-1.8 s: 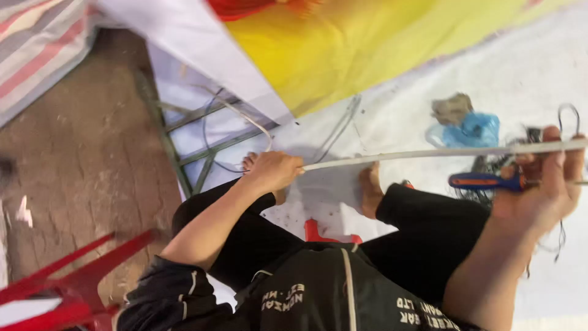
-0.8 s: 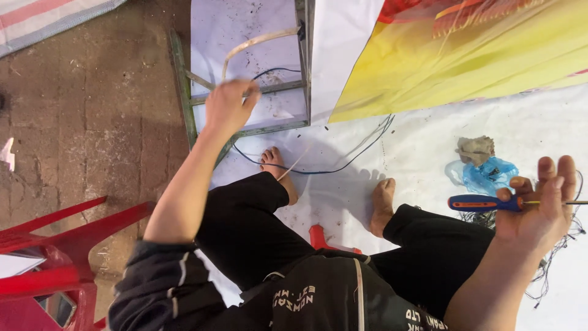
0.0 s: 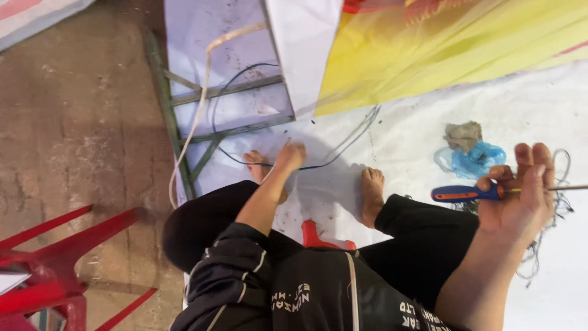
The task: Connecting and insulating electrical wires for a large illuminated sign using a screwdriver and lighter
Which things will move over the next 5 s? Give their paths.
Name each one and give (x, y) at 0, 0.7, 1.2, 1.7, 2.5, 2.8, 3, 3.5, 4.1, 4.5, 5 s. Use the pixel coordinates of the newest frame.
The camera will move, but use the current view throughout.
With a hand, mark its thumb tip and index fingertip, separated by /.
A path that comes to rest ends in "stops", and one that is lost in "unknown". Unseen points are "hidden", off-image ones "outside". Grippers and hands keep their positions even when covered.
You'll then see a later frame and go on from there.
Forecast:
screwdriver with blue and orange handle: (507, 191) (506, 194) (534, 202) (511, 198) (517, 196) (474, 192) (470, 194) (484, 199) (469, 203) (474, 201) (474, 200)
blue two-strand wire: (271, 165) (314, 155) (460, 114) (499, 175) (519, 213) (466, 220) (474, 225) (456, 221) (458, 226) (450, 220) (445, 223)
left hand: (304, 150)/(303, 153) (332, 185)/(333, 176) (369, 161)/(371, 142) (375, 195)/(384, 190) (359, 194)/(362, 191) (413, 190)/(423, 192) (409, 187)/(417, 189) (406, 189)/(414, 190) (399, 188)/(406, 192) (406, 189)/(414, 191) (409, 190)/(415, 198)
right hand: (539, 162)/(539, 148) (528, 168)/(522, 155) (526, 178)/(523, 165) (496, 176)/(486, 169) (490, 173)/(482, 170) (440, 178)/(437, 173) (430, 179)/(433, 176) (444, 177)/(445, 169) (431, 184)/(435, 183) stops

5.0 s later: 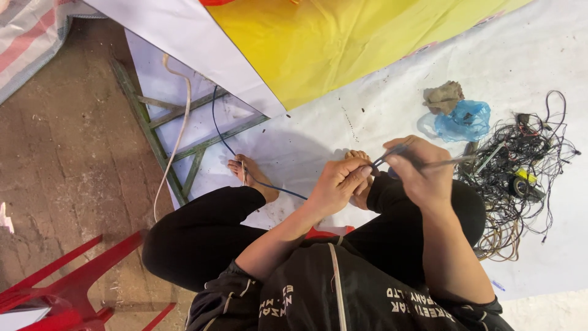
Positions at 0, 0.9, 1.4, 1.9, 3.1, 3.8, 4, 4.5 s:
screwdriver with blue and orange handle: (426, 165) (418, 163) (406, 125) (380, 130) (386, 120) (387, 124) (380, 122) (376, 131)
blue two-strand wire: (301, 197) (271, 191) (256, 188) (256, 181) (307, 185) (314, 181) (311, 185) (304, 195)
left hand: (368, 168)/(377, 174) (353, 159)/(357, 157) (347, 144)/(355, 144) (335, 151)/(334, 156) (327, 166)/(322, 170) (331, 157)/(332, 160) (330, 156)/(332, 161) (328, 162)/(332, 171)
right hand: (386, 155)/(389, 157) (371, 148)/(377, 146) (370, 114)/(370, 112) (345, 127)/(343, 127) (339, 131)/(341, 131) (333, 130)/(339, 132) (328, 139)/(332, 134) (326, 156)/(330, 146)

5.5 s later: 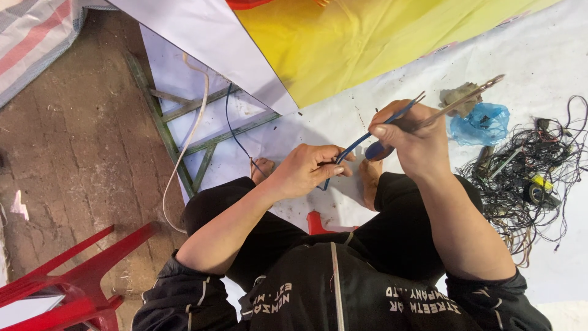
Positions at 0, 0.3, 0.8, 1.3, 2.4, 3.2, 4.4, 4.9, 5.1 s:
screwdriver with blue and orange handle: (426, 122) (427, 121) (409, 124) (389, 126) (420, 127) (412, 141) (397, 131) (411, 121) (417, 119)
blue two-strand wire: (325, 187) (318, 192) (345, 167) (348, 166) (313, 198) (310, 200) (306, 209) (306, 204) (305, 200)
left hand: (343, 168)/(352, 164) (339, 166)/(349, 161) (345, 170)/(343, 179) (347, 172)/(343, 180) (341, 154)/(349, 155) (341, 156)/(347, 159) (349, 181)/(354, 188) (345, 171)/(353, 174) (338, 157)/(343, 158)
right hand: (371, 125)/(375, 121) (368, 125)/(373, 118) (361, 127)/(363, 125) (350, 135)/(353, 139) (368, 119)/(368, 117) (370, 118)/(373, 125) (354, 149)/(352, 146) (382, 113)/(361, 124) (381, 122)/(369, 119)

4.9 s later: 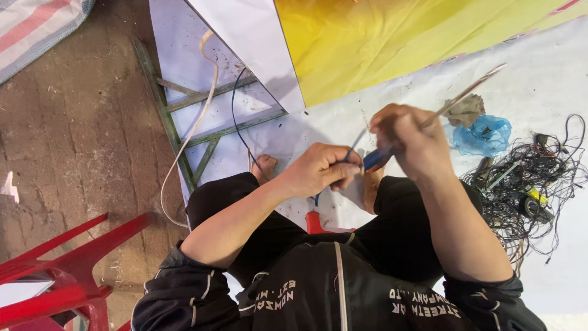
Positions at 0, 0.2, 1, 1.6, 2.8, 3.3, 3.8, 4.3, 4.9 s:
screwdriver with blue and orange handle: (426, 124) (433, 122) (427, 125) (422, 126) (404, 131) (419, 126) (443, 179) (391, 166) (397, 175)
blue two-strand wire: (316, 200) (316, 196) (320, 195) (318, 195) (318, 193) (316, 191) (331, 180) (323, 171) (332, 161)
left hand: (358, 169)/(365, 173) (352, 155)/(356, 156) (353, 156)/(359, 158) (352, 155)/(357, 161) (350, 147)/(356, 153) (348, 148)/(352, 152) (327, 131)/(330, 136) (317, 116)/(320, 120) (301, 97)/(305, 110)
right hand: (399, 114)/(375, 124) (396, 123)/(384, 119) (403, 111)/(380, 137) (379, 133)/(372, 138) (363, 143)/(356, 140) (376, 138)/(372, 133) (460, 164)/(460, 160) (389, 163)/(388, 158) (397, 171)/(394, 167)

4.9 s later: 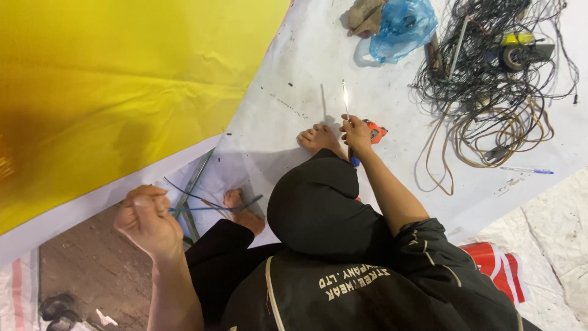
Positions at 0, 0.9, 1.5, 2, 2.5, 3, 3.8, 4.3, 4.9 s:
screwdriver with blue and orange handle: (350, 124) (384, 144) (374, 112) (268, 114) (206, 186) (212, 182) (210, 184) (206, 187) (203, 196)
blue two-strand wire: (230, 209) (231, 204) (221, 209) (186, 259) (191, 264) (177, 238) (175, 241) (171, 245) (174, 250)
left hand: (144, 191)/(160, 196) (157, 186)/(174, 192) (155, 195)/(153, 197) (151, 238)/(154, 218) (170, 244)/(169, 240) (179, 234)/(177, 234) (179, 238)/(179, 239) (173, 241)/(177, 243) (164, 244)/(174, 247)
right hand: (346, 121)/(343, 117) (370, 137)/(390, 131) (363, 115)/(367, 103) (248, 139)/(227, 150) (192, 219)/(188, 212) (195, 218)/(196, 212) (195, 219)/(195, 215) (190, 222)/(190, 217) (184, 229)/(184, 224)

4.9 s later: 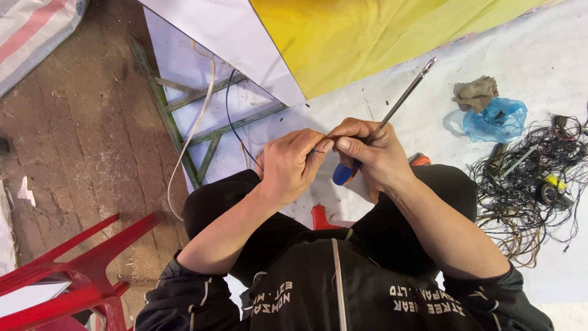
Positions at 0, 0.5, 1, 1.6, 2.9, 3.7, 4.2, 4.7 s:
screwdriver with blue and orange handle: (382, 125) (382, 127) (404, 121) (398, 124) (393, 116) (390, 117) (395, 118) (398, 116)
left hand: (328, 140)/(324, 148) (330, 146)/(326, 154) (331, 140)/(341, 145) (333, 140)/(340, 150) (331, 141)/(335, 149) stops
right hand: (336, 141)/(331, 138) (336, 138)/(337, 145) (357, 122)/(355, 128) (343, 134)/(344, 130) (349, 125)/(343, 124) (345, 130)/(346, 133) stops

